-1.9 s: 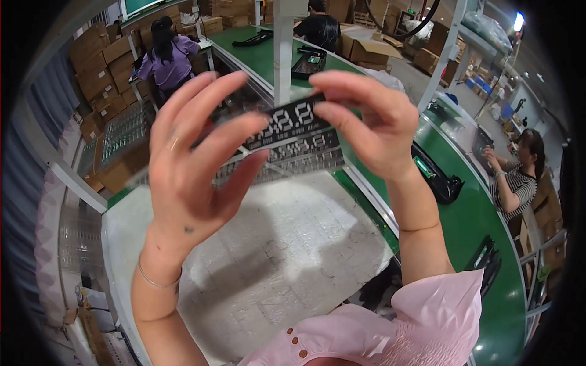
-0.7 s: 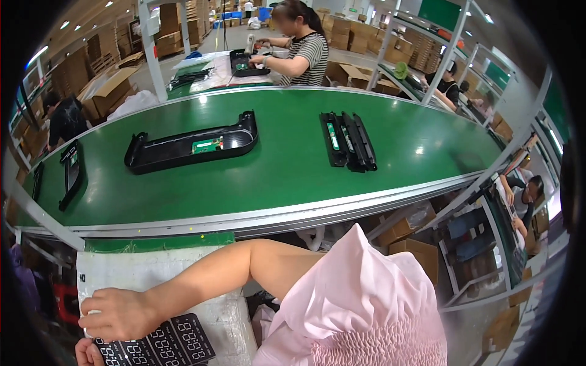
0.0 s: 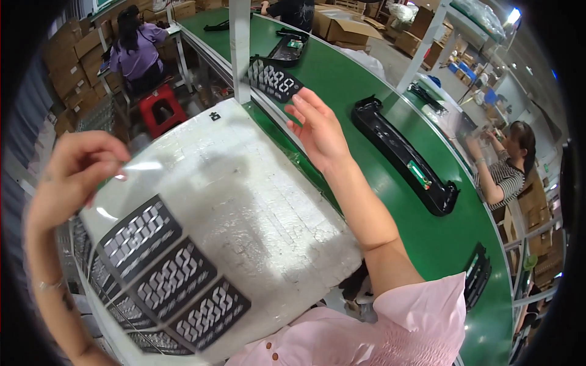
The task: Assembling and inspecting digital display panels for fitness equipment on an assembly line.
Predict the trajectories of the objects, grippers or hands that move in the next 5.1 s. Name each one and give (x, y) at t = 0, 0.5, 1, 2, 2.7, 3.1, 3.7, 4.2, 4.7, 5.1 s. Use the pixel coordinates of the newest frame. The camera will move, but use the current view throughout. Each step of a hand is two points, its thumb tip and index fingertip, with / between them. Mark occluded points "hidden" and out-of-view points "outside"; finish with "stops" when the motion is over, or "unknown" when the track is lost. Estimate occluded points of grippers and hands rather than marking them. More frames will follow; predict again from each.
clear sheet of display stickers: (146, 284) (192, 227) (201, 220) stops
black digit display sticker: (273, 80) (311, 54) (303, 48) (318, 161) (323, 145) (266, 207) (250, 271) (253, 266) stops
black digit display sticker: (136, 235) (203, 184) (215, 173) (215, 173) hidden hidden hidden hidden hidden hidden
black digit display sticker: (170, 279) (217, 199) (227, 191) stops
black plastic console panel: (287, 48) (287, 48) (296, 54) (220, 291) (229, 293) (229, 293) (217, 298) stops
left hand: (113, 165)/(120, 162) (181, 170)/(191, 163) (218, 189)/(220, 172) (109, 343)/(112, 331) (351, 307)/(337, 274) (346, 345)/(361, 332) (255, 316)/(203, 273) (257, 313)/(203, 273) unknown
right hand: (296, 95)/(291, 86) (294, 86)/(312, 65) (294, 72)/(307, 52) (327, 205)/(336, 168) (342, 178)/(344, 156) (289, 205)/(286, 190) (266, 263)/(254, 247) stops

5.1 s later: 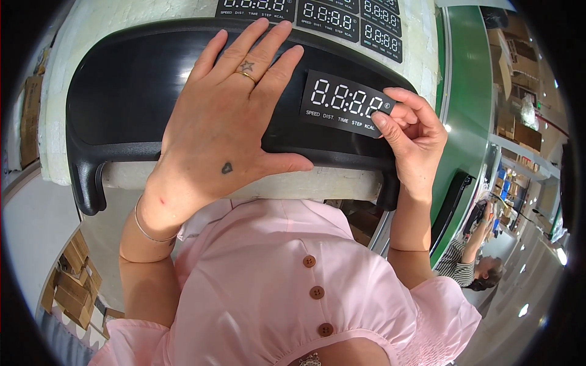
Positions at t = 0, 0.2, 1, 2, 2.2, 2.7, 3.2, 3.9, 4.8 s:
black digit display sticker: (348, 103) (347, 105) (344, 109) (423, 107) (345, 112) (335, 110) stops
black plastic console panel: (248, 92) (247, 92) (253, 93) (263, 96) (260, 96) (260, 96) (261, 96) (261, 99) (267, 102)
right hand: (373, 117)/(384, 88) (373, 118)/(385, 88) (372, 121)/(381, 90) (424, 133)/(445, 115) (383, 123)/(395, 94) (367, 118)/(373, 92) (367, 116)/(373, 91) (363, 115)/(370, 91) (355, 112)/(378, 100)

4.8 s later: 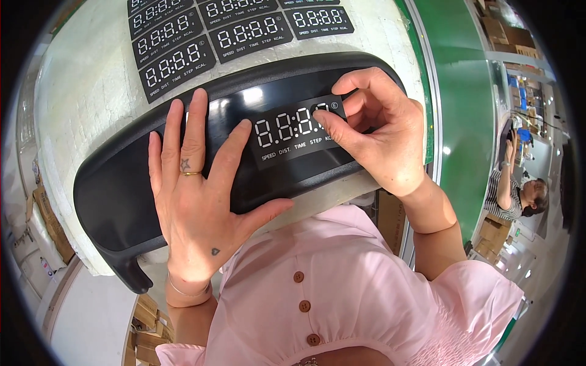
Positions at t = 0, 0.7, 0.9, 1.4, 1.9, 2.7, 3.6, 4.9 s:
black digit display sticker: (295, 131) (294, 131) (291, 133) (291, 132) (292, 132) (283, 132) (287, 145) hidden
black plastic console panel: (236, 146) (237, 149) (236, 147) (237, 147) (235, 144) (231, 139) (231, 146) (473, 144)
right hand: (321, 118)/(338, 95) (324, 114)/(338, 91) (326, 113)/(337, 86) (332, 116)/(345, 95) (337, 113)/(360, 99) (282, 152)/(267, 48) (241, 140)/(226, 87) outside

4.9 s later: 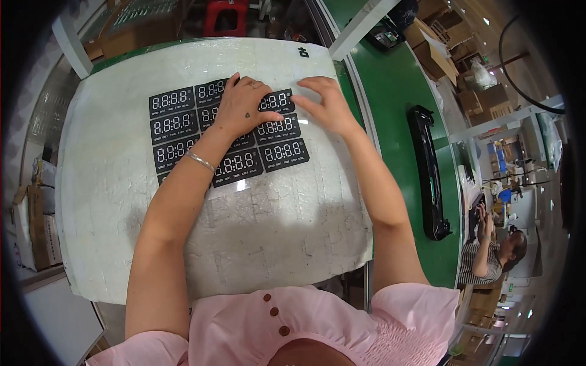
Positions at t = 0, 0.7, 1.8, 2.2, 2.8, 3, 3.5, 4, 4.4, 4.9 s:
black digit display sticker: (277, 101) (265, 105) (430, 101) (466, 107) (447, 160) (366, 169) (414, 184) (326, 188) (254, 228) (261, 227)
black plastic console panel: (385, 34) (385, 34) (387, 50) (414, 101) (237, 224) (201, 251) (209, 245) (209, 245) (209, 245) (206, 233)
left hand: (280, 121)/(268, 93) (279, 120)/(270, 90) (273, 126)/(273, 94) (373, 149)/(404, 126) (52, 223)/(65, 205) (100, 257)/(77, 238) (326, 308)/(341, 269) (307, 312)/(315, 291) (234, 271)/(205, 205) (249, 259)/(219, 193)
right hand: (300, 99)/(303, 84) (291, 109)/(292, 101) (376, 63)/(396, 53) (415, 147)/(457, 131) (412, 208)/(428, 170) (323, 212)/(367, 175) (398, 213)/(412, 194) (357, 193)/(368, 171) (287, 216)/(284, 194) (295, 217)/(291, 195)

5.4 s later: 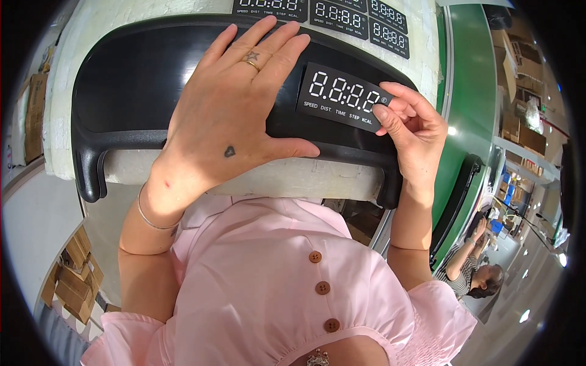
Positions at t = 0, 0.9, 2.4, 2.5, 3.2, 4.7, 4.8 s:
black digit display sticker: (344, 97) hidden (343, 102) (343, 101) (336, 102) stops
black plastic console panel: (254, 85) (258, 83) (270, 88) (271, 88) (273, 96) (279, 97) (285, 96)

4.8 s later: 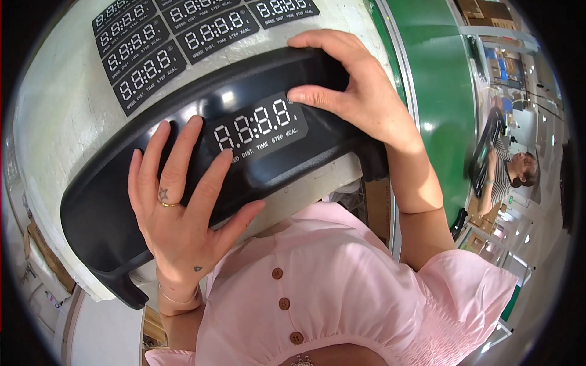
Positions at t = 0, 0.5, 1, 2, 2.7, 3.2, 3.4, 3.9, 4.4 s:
black plastic console panel: (215, 149) (213, 154) (205, 167) (448, 74) (453, 95) stops
left hand: (244, 198)/(215, 150) (248, 197)/(206, 191) (261, 228)/(226, 215) (263, 10)/outside (226, 22)/outside (223, 19)/outside (205, 35)/outside (180, 42)/outside (183, 31)/outside
right hand: (296, 93)/(302, 40) (257, 163)/(228, 59) (166, 161)/(173, 100) (432, 46)/(446, 39) outside outside (224, 9)/(227, 0) outside outside

